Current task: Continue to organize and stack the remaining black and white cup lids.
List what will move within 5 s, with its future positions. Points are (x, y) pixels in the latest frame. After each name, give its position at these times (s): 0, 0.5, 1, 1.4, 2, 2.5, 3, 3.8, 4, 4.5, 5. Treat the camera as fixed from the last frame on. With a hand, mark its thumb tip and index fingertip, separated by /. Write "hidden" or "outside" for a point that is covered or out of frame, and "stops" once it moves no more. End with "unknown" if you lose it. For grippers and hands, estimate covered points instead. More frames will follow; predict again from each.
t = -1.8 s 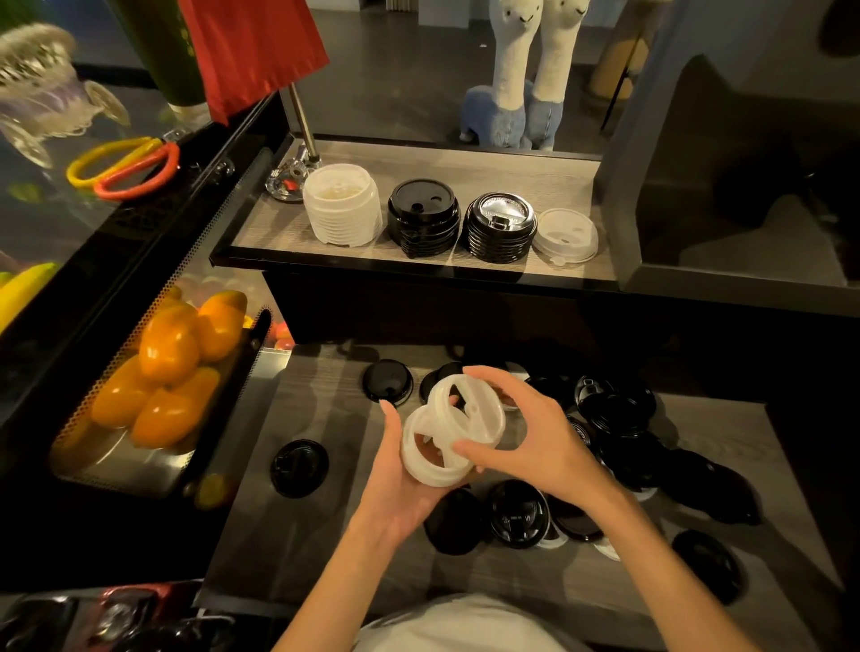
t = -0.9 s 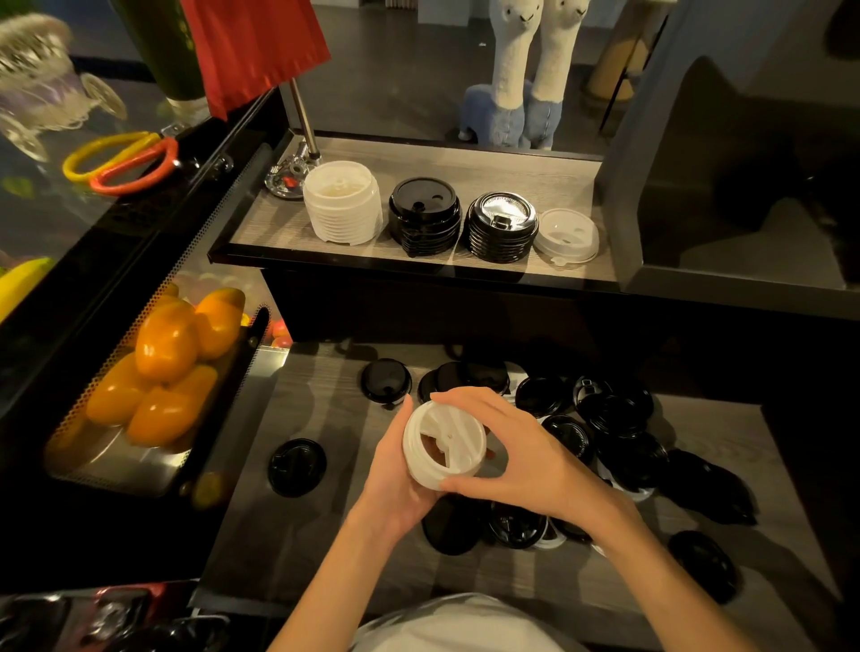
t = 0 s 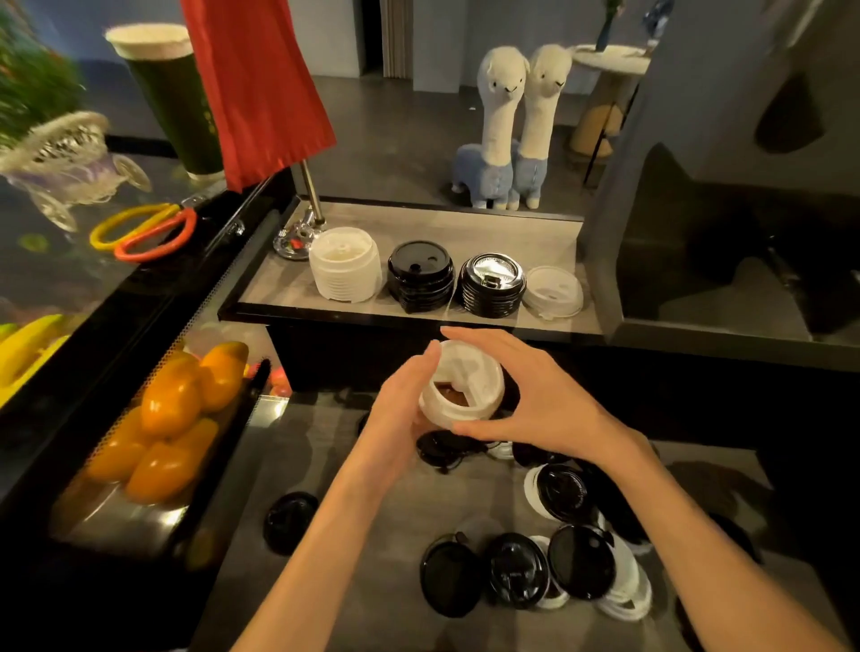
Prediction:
stack of white cup lids: (462, 384) (392, 251) (335, 224) (341, 234) stops
glossy black cup lid: (289, 522) (289, 522) (289, 522) (289, 522) (289, 522) (289, 522) (326, 508) (357, 501) (373, 497) (366, 478) (367, 462)
bunch of matte black cup lids: (447, 448) (447, 448) (447, 448) (447, 448) (447, 448) (447, 448) (432, 452) (419, 478) (406, 485) (400, 460) (416, 466)
left hand: (432, 343)/(464, 360) (370, 236)/(382, 233) (309, 206)/(316, 233) (319, 216)/(322, 251) (308, 205)/(289, 220) (320, 477)/(307, 459) (348, 533)/(316, 487) (371, 497)/(368, 465) (379, 462)/(397, 456) (381, 449)/(390, 430) (400, 441)/(403, 427)
right hand: (451, 425)/(446, 328) (406, 237)/(418, 229) (340, 198)/(351, 206) (347, 208)/(362, 215) (347, 183)/(369, 194) (411, 421)/(415, 420) (447, 478)/(439, 413) (415, 506)/(429, 440) (405, 526)/(410, 452) (443, 458)/(437, 413) (414, 498)/(407, 422)

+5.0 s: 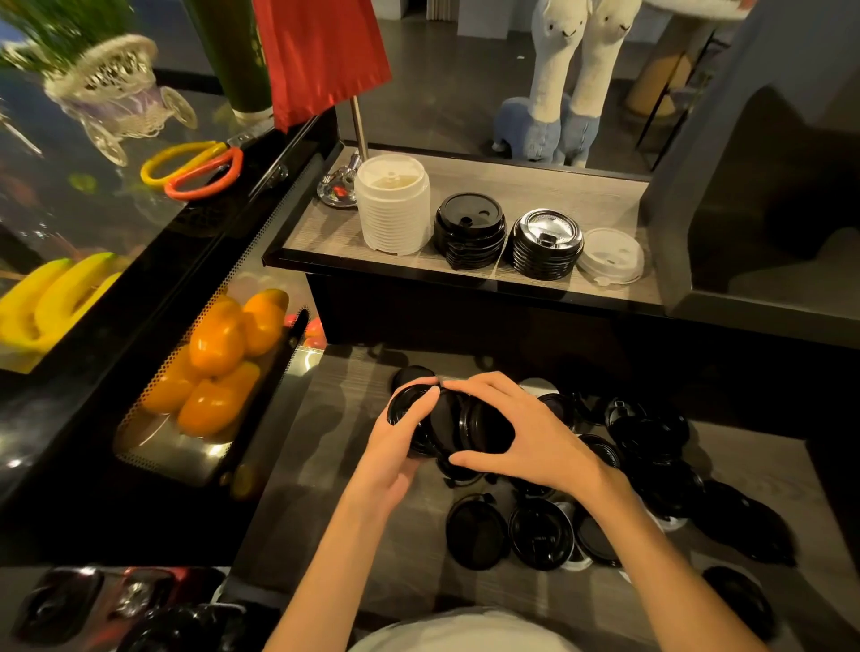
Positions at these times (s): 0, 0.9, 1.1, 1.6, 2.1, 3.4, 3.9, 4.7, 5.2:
glossy black cup lid: (408, 414) (444, 436) (438, 430) (426, 423) (427, 421) (428, 283) (425, 261) (486, 188) (550, 194)
bunch of matte black cup lids: (464, 422) (474, 388) (462, 389) (438, 388) (455, 386) (482, 200) (470, 204) stops
left hand: (440, 397)/(441, 384) (439, 383)/(470, 380) (423, 375)/(462, 371) (402, 369)/(439, 352) (419, 362)/(450, 361) (394, 244)/(442, 253) (393, 222)/(434, 233) (478, 164)/(470, 147) (534, 195)/(512, 172)
right hand: (452, 454)/(448, 379) (441, 402)/(473, 339) (453, 414)/(468, 330) (491, 370)/(508, 308) (465, 417)/(456, 340) (479, 220)/(490, 166) (468, 212)/(475, 172) (508, 183)/(497, 159) (560, 198)/(557, 149)

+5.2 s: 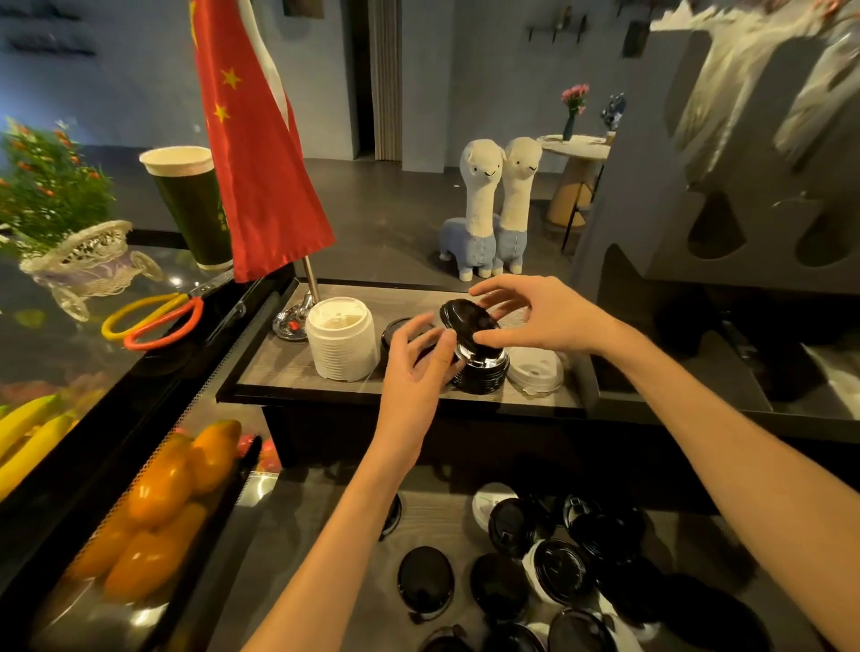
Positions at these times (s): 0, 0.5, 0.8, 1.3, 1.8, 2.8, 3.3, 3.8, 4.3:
glossy black cup lid: (470, 328) (476, 348) stops
glossy black cup lid: (512, 640) (512, 640) (512, 640) (512, 640) outside (479, 582) (451, 545) (395, 430) (357, 381)
matte black cup lid: (582, 632) (582, 632) (582, 632) (582, 632) outside (544, 573) (492, 534) (426, 402) (411, 330)
left hand: (453, 337)/(436, 315) (457, 386)/(448, 364) (456, 384)/(444, 361) (445, 412)/(447, 400) outside/(517, 626) (499, 584)/(491, 556) (458, 504)/(478, 497) (386, 377)/(419, 379) (366, 362)/(360, 350)
right hand: (476, 333)/(471, 294) (483, 359)/(469, 315) (478, 361)/(471, 326) (493, 358)/(493, 326) outside/(548, 613) (526, 608)/(535, 536) (491, 580)/(482, 482) (439, 432)/(428, 367) (402, 339)/(416, 302)

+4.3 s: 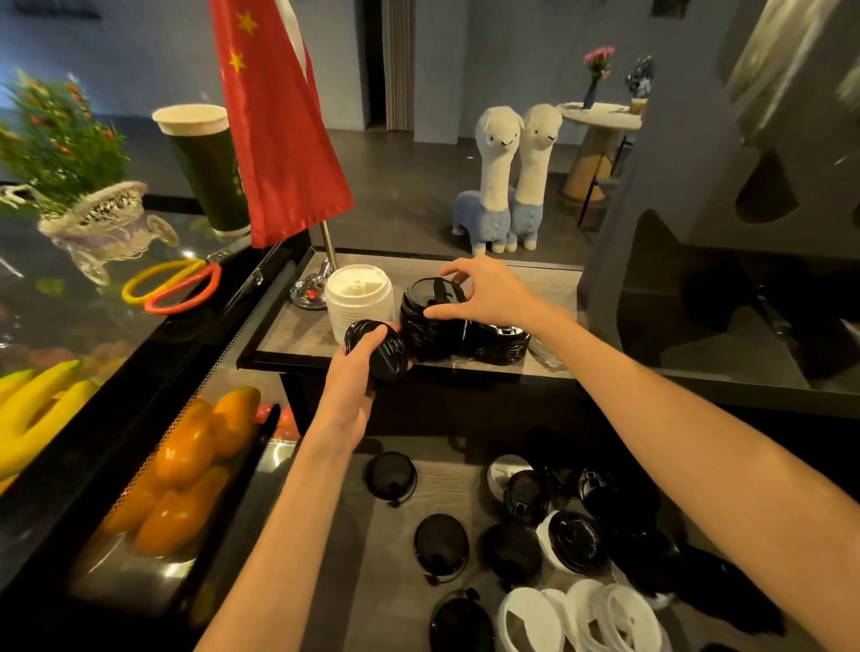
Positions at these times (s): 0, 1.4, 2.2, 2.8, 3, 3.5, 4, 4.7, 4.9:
glossy black cup lid: (378, 350) (481, 299) (512, 312) (503, 320) (510, 319) stops
matte black cup lid: (511, 553) (511, 553) (511, 553) (511, 553) (511, 553) (519, 550) (506, 534) (454, 428) (449, 413)
glossy black cup lid: (575, 540) (575, 540) (575, 540) (575, 540) (575, 540) (574, 538) (576, 528) (494, 413) (463, 371)
left hand: (388, 330)/(381, 318) (431, 260)/(486, 278) (464, 334)/(475, 334) (469, 335)/(471, 330) (465, 367)/(474, 369) (522, 582)/(500, 531) (518, 568)/(494, 508) (445, 409)/(470, 405) (426, 365)/(461, 350)
right hand: (425, 308)/(438, 271) (490, 326)/(467, 251) (526, 326)/(506, 277) (518, 334)/(493, 291) (520, 338)/(504, 303) (572, 573)/(572, 505) (564, 552)/(574, 497) (506, 439)/(491, 371) (476, 393)/(457, 327)

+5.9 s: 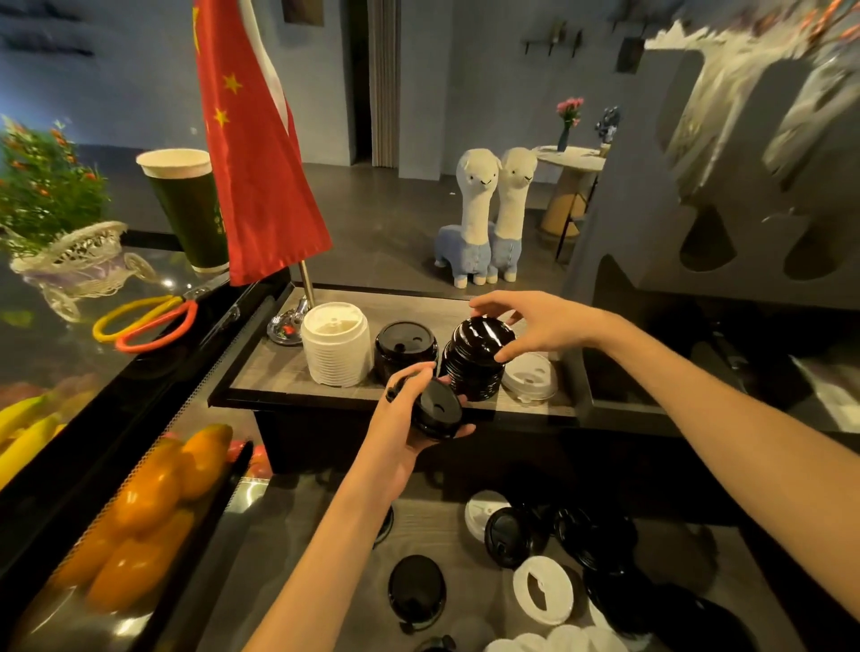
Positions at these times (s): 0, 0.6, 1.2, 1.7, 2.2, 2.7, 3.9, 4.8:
matte black cup lid: (435, 407) (438, 408) (420, 357) (418, 316) (403, 335) stops
matte black lid with tab: (386, 524) (386, 524) (386, 524) (386, 524) (386, 524) (386, 524) (364, 568) (391, 503)
matte black lid with tab: (417, 589) (417, 589) (417, 589) (417, 589) (417, 589) (417, 589) (416, 587) (422, 474)
left hand: (433, 373)/(437, 367) (437, 373)/(443, 368) (391, 340)/(412, 321) (350, 345)/(366, 327) (363, 361)/(368, 347) (364, 365)/(371, 351) (376, 603)/(347, 549) (383, 517)/(379, 471)
right hand: (495, 357)/(471, 305) (499, 366)/(458, 320) (417, 356)/(411, 314) (418, 326)/(410, 279) (409, 347)/(396, 303) (401, 355)/(401, 309) (418, 612)/(419, 549) (429, 488)/(430, 437)

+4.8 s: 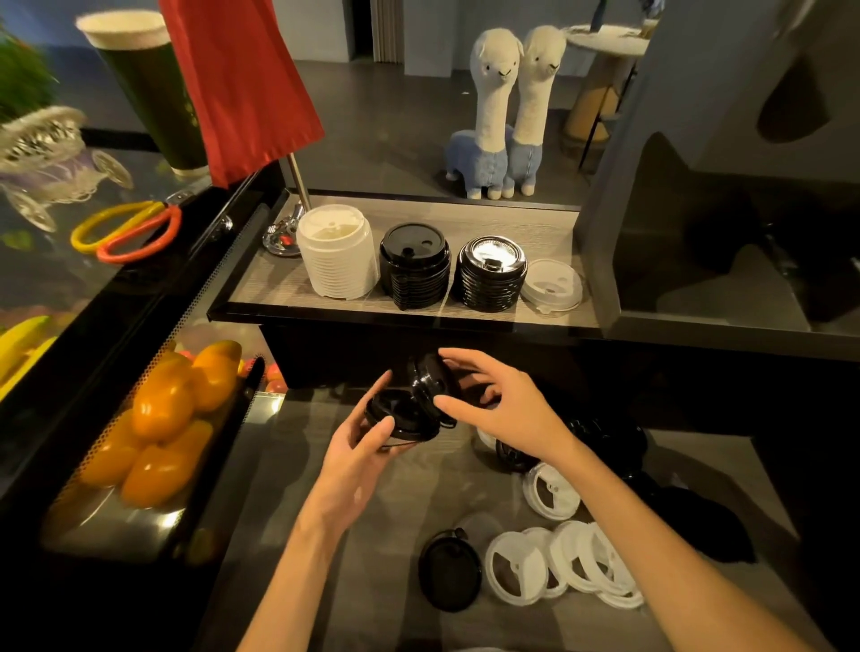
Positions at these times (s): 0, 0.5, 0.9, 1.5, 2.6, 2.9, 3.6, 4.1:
matte black lid with tab: (402, 414) (407, 406) (411, 401) (425, 365) (413, 248) stops
matte black lid with tab: (433, 386) (425, 399) (423, 398) (435, 363) (412, 237) stops
left hand: (395, 427)/(390, 384) (424, 431)/(404, 375) (433, 422)/(404, 367) (452, 399)/(417, 324) (389, 289)/(374, 261) (394, 288)/(382, 260) (401, 295)/(384, 263) (467, 456)/(469, 441)
right hand: (441, 400)/(442, 350) (434, 404)/(435, 355) (433, 411)/(432, 360) (448, 386)/(446, 330) (418, 244)/(405, 208) (416, 249)/(403, 214) (417, 263)/(410, 204) (511, 414)/(508, 398)

